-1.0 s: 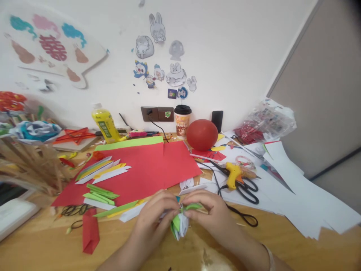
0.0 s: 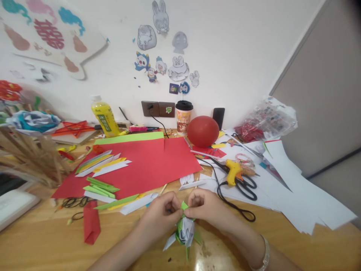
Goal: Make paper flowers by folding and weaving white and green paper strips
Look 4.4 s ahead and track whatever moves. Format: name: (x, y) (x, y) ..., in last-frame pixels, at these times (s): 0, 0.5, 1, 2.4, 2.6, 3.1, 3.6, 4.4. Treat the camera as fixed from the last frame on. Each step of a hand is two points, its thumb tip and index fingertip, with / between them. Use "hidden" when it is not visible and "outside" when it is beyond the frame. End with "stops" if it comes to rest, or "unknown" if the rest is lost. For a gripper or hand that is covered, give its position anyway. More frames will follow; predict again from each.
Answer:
green and white woven paper flower: (185, 227) (187, 229) (188, 227) (183, 222) (182, 223) (178, 215) stops
left hand: (184, 210)/(181, 212) (188, 210)/(182, 212) (184, 209)/(182, 218) (184, 201)/(179, 210) (181, 199)/(178, 209) (175, 193)/(175, 205) (176, 194)/(175, 205) (179, 193)/(175, 203)
right hand: (186, 213)/(190, 208) (184, 212)/(188, 208) (185, 211)/(186, 208) (187, 208)/(178, 212) (186, 211)/(177, 218) (180, 221)/(172, 213) (179, 223)/(172, 210) (179, 217)/(172, 207)

